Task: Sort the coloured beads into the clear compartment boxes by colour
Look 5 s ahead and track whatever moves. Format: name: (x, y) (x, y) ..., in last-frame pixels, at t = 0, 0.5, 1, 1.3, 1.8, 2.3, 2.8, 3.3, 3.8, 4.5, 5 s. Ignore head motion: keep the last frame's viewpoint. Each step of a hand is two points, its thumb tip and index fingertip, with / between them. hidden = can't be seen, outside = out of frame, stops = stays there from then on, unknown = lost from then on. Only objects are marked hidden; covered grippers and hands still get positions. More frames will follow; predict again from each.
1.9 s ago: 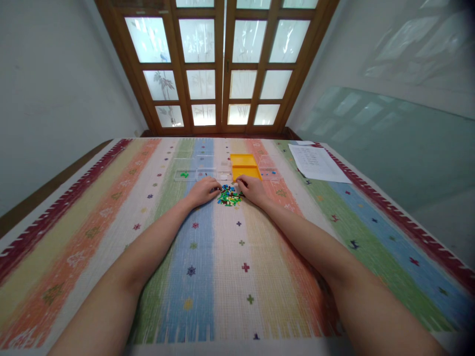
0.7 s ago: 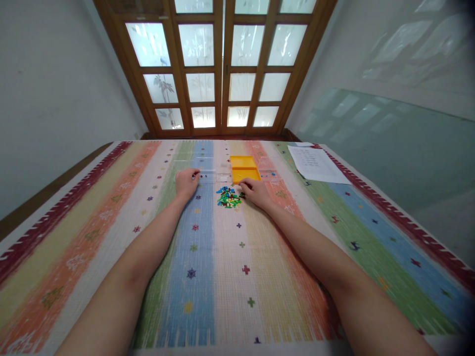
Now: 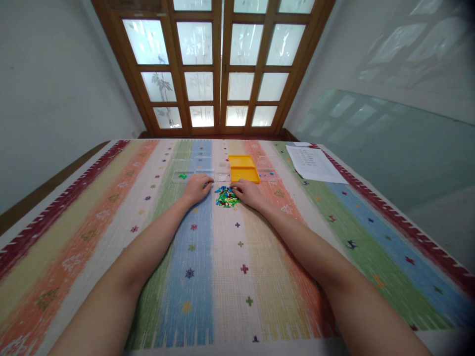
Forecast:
blue bead: (231, 188) (233, 188) (259, 170) (267, 168) hidden hidden hidden hidden hidden hidden hidden
blue bead: hidden hidden hidden hidden hidden (232, 188) (236, 185) (267, 168) hidden hidden hidden
left hand: (211, 184)/(214, 184) (212, 185)/(214, 185) (211, 186)/(214, 185) (211, 185)/(214, 186) (211, 186)/(214, 185) (213, 186)/(215, 186) (213, 186)/(215, 186) (216, 189)/(218, 189) (219, 194)/(221, 194) (223, 197)/(223, 199) (221, 193)/(222, 194)
right hand: (233, 190)/(230, 189) (235, 190)/(233, 191) (260, 172)/(257, 171) (269, 170)/(266, 168) (260, 174)/(256, 172) (235, 191)/(230, 191) (239, 187)/(238, 188) (268, 170)/(265, 169) (265, 172)/(261, 170) (256, 177)/(251, 176) (254, 178)/(249, 178)

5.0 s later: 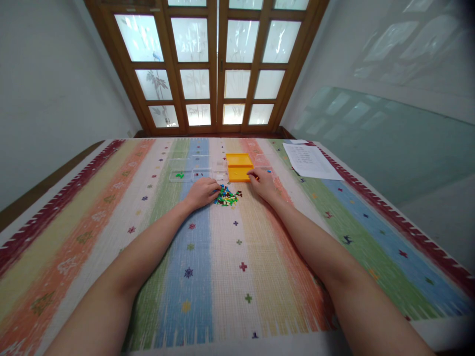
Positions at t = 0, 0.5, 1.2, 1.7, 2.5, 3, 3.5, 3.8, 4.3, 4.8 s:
green bead: (220, 190) (179, 169) hidden hidden hidden hidden hidden hidden hidden hidden
dark red bead: hidden hidden hidden (218, 190) (218, 188) (204, 173) (203, 173) hidden hidden hidden
left hand: (219, 192)/(220, 193) (180, 171)/(180, 172) (207, 183)/(211, 181) (216, 193)/(219, 192) (217, 193)/(219, 191) (203, 180)/(205, 176) (202, 179)/(204, 176) (213, 189)/(213, 189) (214, 191)/(215, 190) (218, 194)/(223, 194)
right hand: (251, 176)/(247, 176) (250, 178)/(245, 177) (247, 181)/(242, 180) (247, 182)/(242, 181) (246, 182)/(242, 181) (245, 183)/(241, 181) (245, 183)/(241, 181) (245, 183)/(241, 182) (243, 186)/(239, 187) (241, 185)/(239, 187)

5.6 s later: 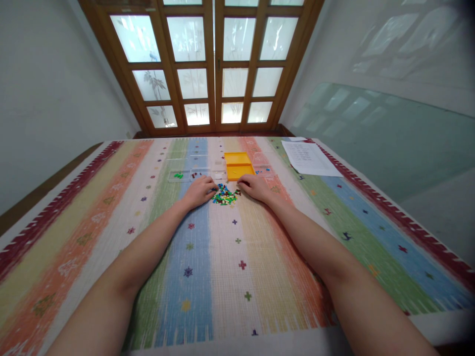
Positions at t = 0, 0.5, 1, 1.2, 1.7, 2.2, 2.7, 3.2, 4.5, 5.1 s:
green bead: (218, 189) (209, 177) (181, 170) (181, 170) hidden hidden hidden hidden hidden hidden
dark red bead: hidden hidden hidden hidden hidden hidden hidden hidden (216, 189) (202, 176)
left hand: (216, 192)/(219, 191) (208, 182)/(210, 182) (180, 173)/(182, 171) (180, 173)/(182, 172) (193, 175)/(194, 175) (215, 192)/(217, 191) (215, 191)/(217, 191) (213, 187)/(214, 187) (216, 191)/(217, 191) (203, 179)/(203, 180)

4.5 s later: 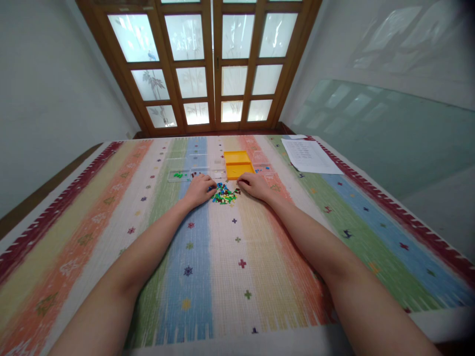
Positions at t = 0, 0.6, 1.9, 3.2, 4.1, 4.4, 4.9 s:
dark red bead: (216, 188) (202, 175) hidden hidden hidden hidden hidden
blue bead: hidden hidden (228, 184) (260, 164) hidden hidden hidden
left hand: (216, 190)/(217, 190) (202, 178)/(203, 179) (210, 186)/(212, 186) (210, 186)/(211, 188) (217, 187)/(221, 184) (210, 183)/(217, 180) (208, 181)/(213, 180)
right hand: (240, 183)/(238, 185) (240, 183)/(238, 185) (229, 188)/(227, 189) (262, 166)/(260, 165) (228, 188)/(223, 187) (227, 187)/(222, 186) (214, 190)/(211, 191)

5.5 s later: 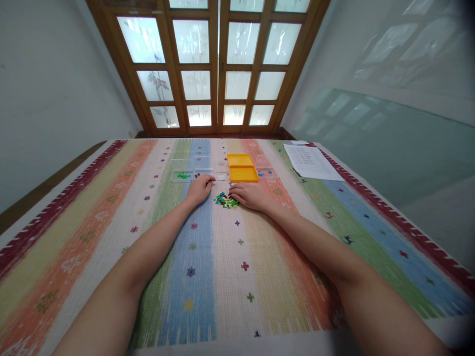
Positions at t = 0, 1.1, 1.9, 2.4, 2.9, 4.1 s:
blue bead: hidden hidden hidden (230, 188) (233, 183) (257, 170)
left hand: (211, 182)/(216, 182) (211, 184)/(216, 183) (212, 184)/(216, 183) (213, 184)/(216, 183) (216, 186)/(220, 185) (222, 195)/(231, 195)
right hand: (232, 196)/(228, 198) (248, 173)/(245, 174) (251, 176)/(245, 175) (231, 187)/(232, 188) (236, 182)/(234, 184) (259, 172)/(256, 172)

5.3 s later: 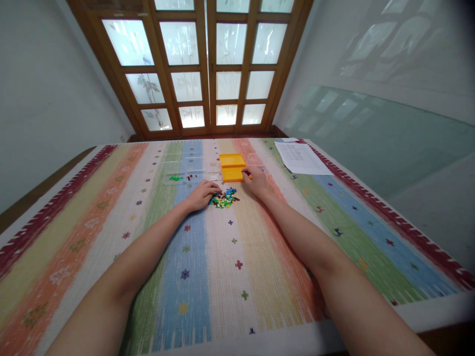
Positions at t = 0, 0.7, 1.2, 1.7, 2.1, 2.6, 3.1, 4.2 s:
left hand: (213, 193)/(224, 194) (211, 190)/(221, 187) (205, 184)/(213, 176) (211, 191)/(215, 190) (213, 195)/(216, 193) (238, 211)/(242, 199) (236, 198)/(237, 198) (218, 197)/(217, 186)
right hand: (244, 174)/(241, 174) (244, 174)/(241, 174) (244, 175)/(241, 174) (238, 180)/(234, 180) (235, 182)/(233, 183) (240, 176)/(239, 180) (239, 177)/(238, 181) (226, 197)/(224, 186)

